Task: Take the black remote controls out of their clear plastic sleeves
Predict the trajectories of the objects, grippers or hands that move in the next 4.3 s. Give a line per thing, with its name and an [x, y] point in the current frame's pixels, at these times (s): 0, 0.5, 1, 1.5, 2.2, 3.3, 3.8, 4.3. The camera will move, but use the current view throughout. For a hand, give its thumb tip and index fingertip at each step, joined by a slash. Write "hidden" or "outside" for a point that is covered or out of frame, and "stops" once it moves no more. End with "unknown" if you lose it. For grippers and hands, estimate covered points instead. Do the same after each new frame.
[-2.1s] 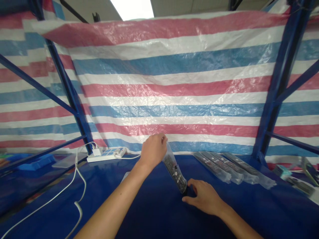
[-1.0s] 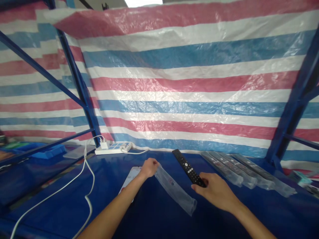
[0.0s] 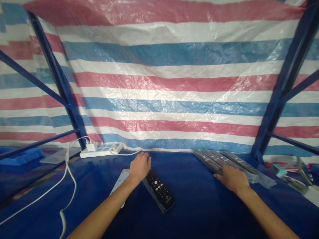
black remote control: [210, 164] [195, 170] [189, 182] [187, 181] [187, 172] [207, 156] [179, 179] [180, 184]
clear plastic sleeve: [212, 165] [194, 169] [190, 184] [189, 183] [187, 171] [185, 162] [173, 180] [175, 182]
left hand: [150, 157]/[149, 159] [173, 162]/[173, 161] [172, 161]/[172, 163] [172, 160]/[170, 162] [173, 142]/[174, 145] [161, 140]/[161, 145] [161, 157]/[162, 160] [161, 152]/[160, 155]
right hand: [214, 171]/[218, 171] [203, 185]/[204, 195] [193, 183]/[202, 195] [197, 179]/[204, 190] [197, 177]/[202, 182] [206, 167]/[214, 175] [185, 194]/[192, 197] [223, 170]/[225, 172]

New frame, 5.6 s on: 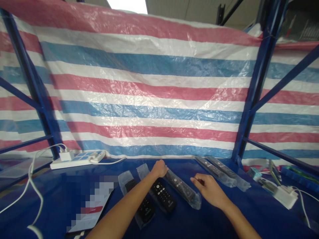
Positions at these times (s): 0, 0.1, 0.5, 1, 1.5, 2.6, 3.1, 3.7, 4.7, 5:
black remote control: [181, 187] [182, 187] [185, 181] [184, 178] [203, 161] [178, 187] stops
clear plastic sleeve: [183, 188] [183, 189] [185, 180] [181, 162] [183, 162] [177, 185] stops
black remote control: [214, 171] [214, 171] [214, 171] [214, 171] [214, 171] [214, 171] [197, 174] [191, 182] [196, 178] [195, 171]
clear plastic sleeve: [216, 172] [216, 172] [216, 172] [216, 172] [216, 172] [216, 172] [196, 172] [192, 184] [199, 181] [198, 173]
left hand: [167, 167]/[165, 170] [165, 167]/[166, 169] [173, 147]/[172, 149] [173, 128]/[172, 133] [159, 141]/[160, 147] [161, 159]/[160, 161] [175, 165]/[175, 165] [175, 163]/[175, 167] [181, 151]/[181, 152] [188, 143]/[188, 146]
right hand: [191, 177]/[199, 188] [191, 176]/[199, 188] [192, 174]/[200, 185] [185, 196]/[191, 196] [201, 174]/[204, 179] [213, 176]/[216, 176] [203, 187]/[202, 194] [195, 181]/[205, 191] [205, 173]/[214, 186] [200, 178]/[204, 185]

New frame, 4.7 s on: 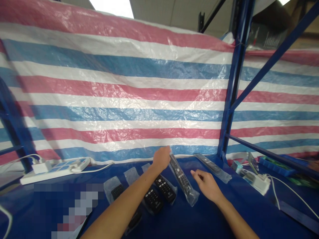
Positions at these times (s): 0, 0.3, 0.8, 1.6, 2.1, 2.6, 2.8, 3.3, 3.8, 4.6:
black remote control: [181, 177] [179, 170] [178, 167] [199, 156] [178, 172] [178, 180] stops
clear plastic sleeve: [183, 179] [181, 173] [180, 162] [178, 144] [171, 175] [181, 183] stops
black remote control: [212, 167] [212, 167] [212, 167] [212, 167] [212, 167] [212, 167] [209, 165] [194, 174] [193, 178] [197, 177]
clear plastic sleeve: [214, 169] [214, 169] [214, 169] [214, 169] [214, 169] [214, 169] [209, 165] [195, 175] [194, 180] [198, 178]
left hand: [168, 152]/[169, 152] [174, 144]/[174, 146] [176, 132]/[176, 138] [157, 126]/[160, 131] [158, 164]/[160, 166] [158, 158]/[158, 159] [162, 158]/[163, 160] [178, 162]/[178, 161] [183, 162]/[180, 160] [181, 154]/[183, 154]
right hand: [191, 170]/[200, 182] [187, 176]/[190, 183] [177, 186]/[179, 178] [196, 167]/[200, 173] [184, 187]/[189, 190] [210, 171]/[216, 170] [214, 175]/[214, 179] [198, 178]/[208, 189] [195, 180]/[207, 189] [204, 167]/[212, 181]

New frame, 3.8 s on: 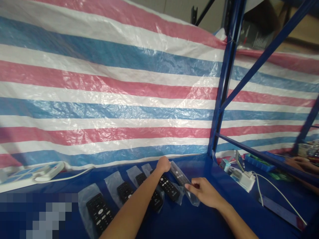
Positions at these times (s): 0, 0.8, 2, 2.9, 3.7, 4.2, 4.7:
black remote control: [182, 181] [187, 179] [205, 158] [182, 178] [182, 178] [181, 177] [191, 166]
clear plastic sleeve: [184, 183] [189, 181] [179, 162] [173, 176] [173, 176] [173, 176] [174, 173]
left hand: [173, 164]/[170, 160] [171, 155]/[173, 154] [159, 143]/[160, 146] [184, 208]/[185, 211] [184, 235]/[186, 237] [186, 211]/[186, 210] [190, 188]/[187, 186]
right hand: [185, 183]/[197, 193] [194, 169]/[202, 183] [201, 165]/[203, 172] [200, 171]/[202, 178] [198, 175]/[198, 179] [183, 187]/[189, 184] [193, 175]/[197, 179]

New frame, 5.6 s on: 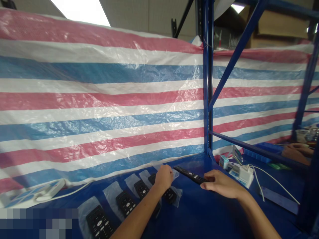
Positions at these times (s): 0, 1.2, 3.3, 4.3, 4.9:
black remote control: [166, 192] [166, 192] [155, 188] [182, 183] [178, 195]
clear plastic sleeve: [168, 194] [168, 194] [168, 194] [152, 177] [148, 179]
black remote control: [190, 175] [191, 182] [200, 167] stops
clear plastic sleeve: [164, 169] [173, 171] [201, 169] stops
left hand: [170, 173]/[172, 177] [182, 176]/[186, 182] [190, 229]/[188, 232] [161, 185]/[164, 187] [162, 187]/[167, 188]
right hand: [202, 184]/[211, 189] [193, 190]/[197, 192] [163, 198]/[172, 195] [197, 190]/[203, 194] [193, 202]/[199, 203]

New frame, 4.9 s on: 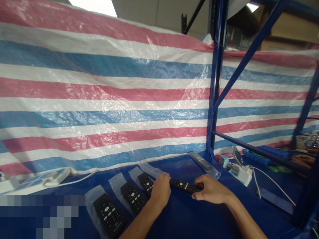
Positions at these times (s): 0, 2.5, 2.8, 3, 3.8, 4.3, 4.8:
black remote control: [147, 184] [147, 184] [147, 184] [147, 189] [157, 172] [170, 177] [171, 188]
black remote control: [185, 187] [184, 163] [181, 167] stops
clear plastic sleeve: [154, 171] [179, 162] [172, 169] stops
right hand: [195, 195]/[201, 196] [191, 166]/[197, 167] [181, 169]/[186, 169] [155, 192]/[164, 190] [162, 182]/[168, 186] [174, 186]/[180, 185] [184, 195]/[190, 197]

